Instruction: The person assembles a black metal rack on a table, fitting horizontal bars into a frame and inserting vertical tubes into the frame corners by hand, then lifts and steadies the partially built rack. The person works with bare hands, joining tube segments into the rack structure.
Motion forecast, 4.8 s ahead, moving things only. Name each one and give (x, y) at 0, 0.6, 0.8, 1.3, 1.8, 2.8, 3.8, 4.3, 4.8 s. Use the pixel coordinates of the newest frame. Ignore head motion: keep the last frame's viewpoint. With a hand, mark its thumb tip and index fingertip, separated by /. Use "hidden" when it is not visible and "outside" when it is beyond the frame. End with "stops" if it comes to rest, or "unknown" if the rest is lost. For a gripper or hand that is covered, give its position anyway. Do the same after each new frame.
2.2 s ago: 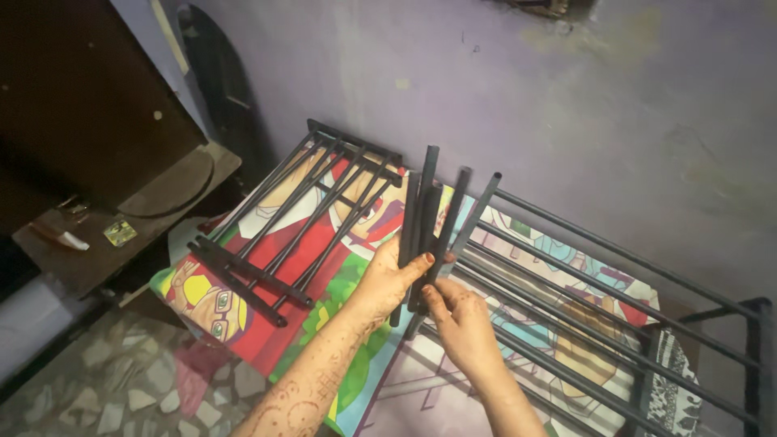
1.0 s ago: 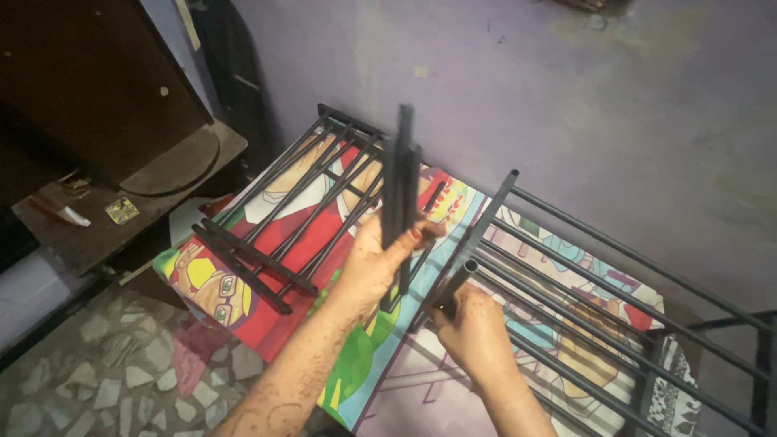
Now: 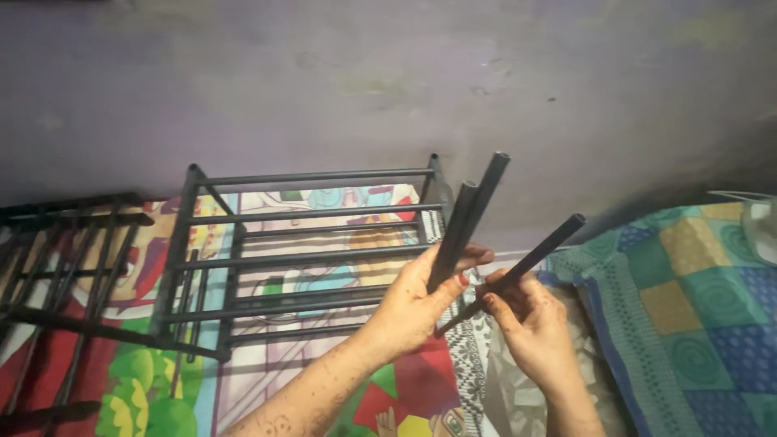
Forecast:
short black metal tube: (528, 262) (485, 287) (487, 291) (487, 304) hidden hidden hidden hidden hidden
short black metal tube: (474, 218) (464, 195) (462, 184) (459, 146) (508, 109) (454, 120) (438, 115) stops
short black metal tube: (449, 243) (463, 220) (465, 207) (454, 165) (402, 160) (405, 154) outside (146, 119) (168, 119)
left hand: (463, 278)/(478, 249) (463, 249)/(471, 232) (462, 235)/(469, 222) (455, 188)/(458, 176) (407, 176)/(413, 170) (415, 176)/(420, 174) outside (195, 136)/(196, 130) (214, 145)/(210, 128)
right hand: (485, 299)/(488, 282) (473, 307)/(477, 294) (478, 310)/(472, 296) (434, 237)/(429, 224) (448, 154)/(447, 153) (437, 167)/(440, 158) (264, 256)/(272, 214) (270, 278)/(274, 230) (275, 283)/(282, 239)

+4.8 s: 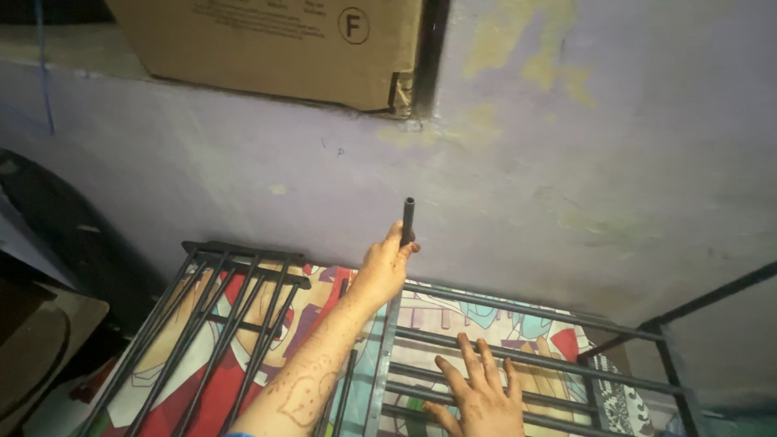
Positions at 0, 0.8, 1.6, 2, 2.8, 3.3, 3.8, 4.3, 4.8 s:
black four-bar rack shelf: (200, 346) (195, 362) (197, 304) (549, 295) (684, 375) (630, 386) (644, 310) (565, 302) (555, 310)
left hand: (408, 245)/(408, 227) (258, 394)/(203, 373) (210, 423)/(137, 359) outside/(350, 387) (472, 333)/(429, 276) (443, 302)/(426, 313) (416, 230)/(417, 238) (395, 243)/(405, 258) (386, 257)/(400, 269)
right hand: (428, 408)/(440, 355) (440, 392)/(448, 342) (431, 381)/(441, 331) outside/(522, 361) (656, 413)/(647, 411) (699, 417)/(681, 426) (618, 405)/(592, 357) (364, 429)/(361, 395) (357, 435)/(354, 408)

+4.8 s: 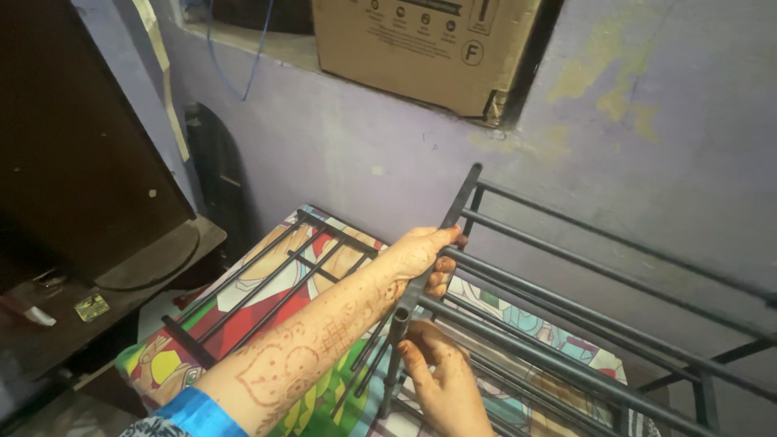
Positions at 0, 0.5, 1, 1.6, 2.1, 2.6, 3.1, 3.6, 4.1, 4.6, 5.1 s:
short black metal tube: (471, 215) (471, 215) (471, 215) (471, 215) (471, 215) (471, 215) (496, 223) (510, 225) (504, 228) (496, 225) (503, 233)
black four-bar rack shelf: (589, 303) (582, 283) (590, 259) (584, 311) (610, 308) (627, 310) (635, 308) (632, 303) (624, 299) stops
left hand: (455, 230)/(463, 244) (447, 219)/(456, 234) (441, 218)/(455, 233) (450, 226)/(456, 240) (451, 233)/(459, 245) (482, 258)/(487, 265) (488, 231)/(497, 217) (515, 220)/(530, 212) (516, 216)/(527, 217) (506, 209)/(513, 220) (500, 207)/(520, 220)
right hand: (401, 348)/(402, 335) (397, 341)/(400, 334) (395, 341)/(394, 331) (391, 340)/(388, 334) (433, 339)/(434, 335) (478, 192)/(510, 168) (504, 193)/(520, 171) (514, 197)/(526, 188) (516, 193)/(516, 200) (509, 190)/(512, 204) (504, 192)/(510, 205)

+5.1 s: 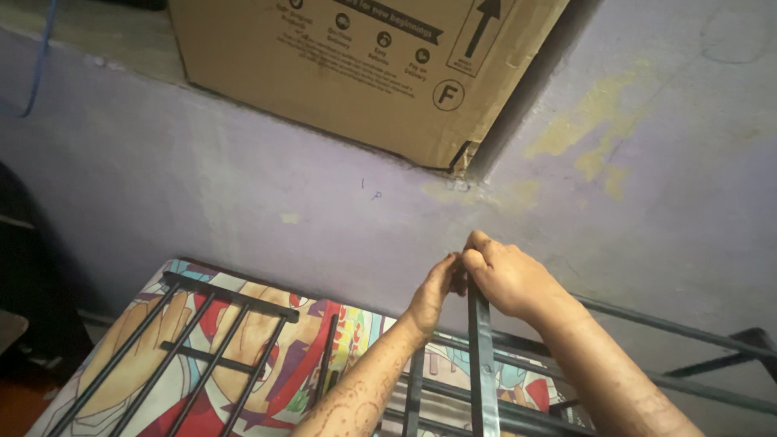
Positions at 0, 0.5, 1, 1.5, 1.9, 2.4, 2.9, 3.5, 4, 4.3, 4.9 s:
short black metal tube: (716, 362) (716, 362) (716, 362) (716, 362) (716, 362) (716, 362) (716, 362) (670, 345) (668, 347) (634, 342) (598, 337)
black four-bar rack shelf: (625, 376) (632, 410) outside (635, 405) (610, 398) (587, 396) (504, 366) (491, 328) (492, 329) (486, 335) (500, 352)
left hand: (451, 256)/(471, 266) (469, 295)/(449, 246) outside outside outside outside (715, 329)/(678, 297) (688, 307)/(643, 303) (688, 306)/(641, 310) (681, 308)/(637, 311) (699, 318)/(656, 321)
right hand: (472, 253)/(472, 261) (469, 266)/(483, 225) outside outside outside outside (687, 388)/(685, 365) (657, 336)/(641, 325) (657, 341)/(648, 328) (634, 334)/(613, 326) (587, 335)/(577, 340)

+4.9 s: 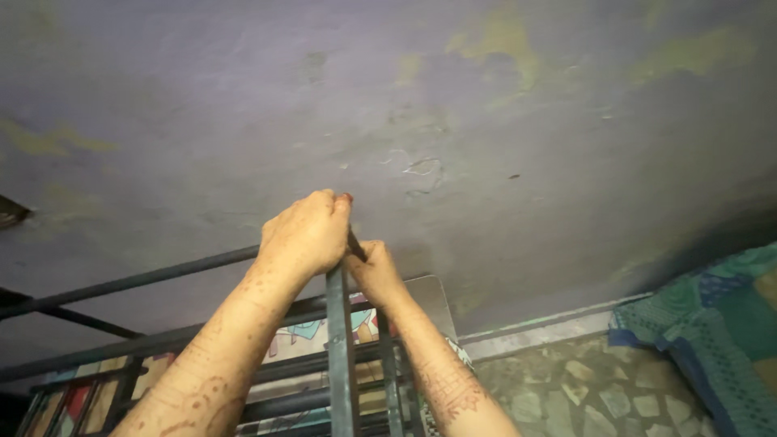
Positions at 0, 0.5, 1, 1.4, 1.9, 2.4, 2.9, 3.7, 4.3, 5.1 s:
short black metal tube: (357, 249) (369, 249) (375, 250) stops
short black metal tube: hidden hidden hidden hidden (140, 404) (140, 404) (165, 393) outside outside outside
left hand: (343, 196)/(334, 218) (350, 193)/(343, 213) (338, 220)/(311, 185) outside outside (229, 424)/(201, 398) (211, 406)/(210, 393) outside outside outside
right hand: (344, 254)/(340, 263) (355, 247)/(351, 260) (491, 296)/(474, 273) outside outside/(188, 418) outside/(273, 396) outside/(291, 400) outside outside outside

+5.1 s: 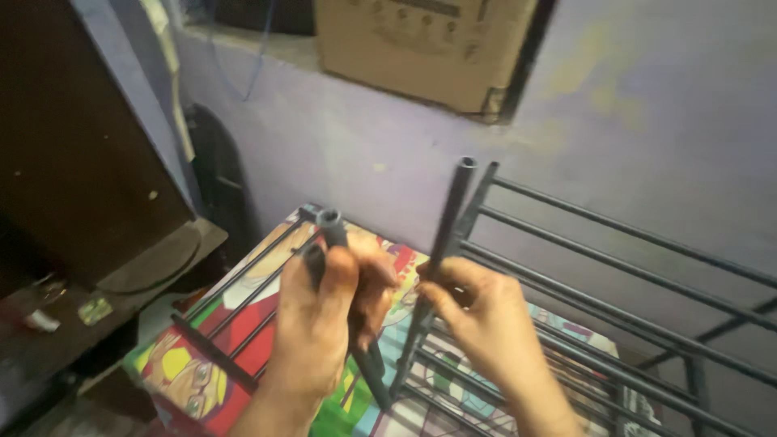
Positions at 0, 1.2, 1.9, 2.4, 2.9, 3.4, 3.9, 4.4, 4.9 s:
short black metal tube: (449, 221) (463, 231) stops
short black metal tube: (346, 285) outside outside outside outside outside outside hidden hidden
short black metal tube: (321, 277) outside outside outside outside outside outside outside hidden
left hand: (346, 258)/(394, 283) outside outside (752, 422)/(773, 377) (744, 420)/(754, 393) (749, 421)/(771, 388) outside outside (361, 336)/(363, 336)
right hand: (427, 287)/(431, 269) outside outside outside outside outside outside outside (507, 266)/(519, 248)

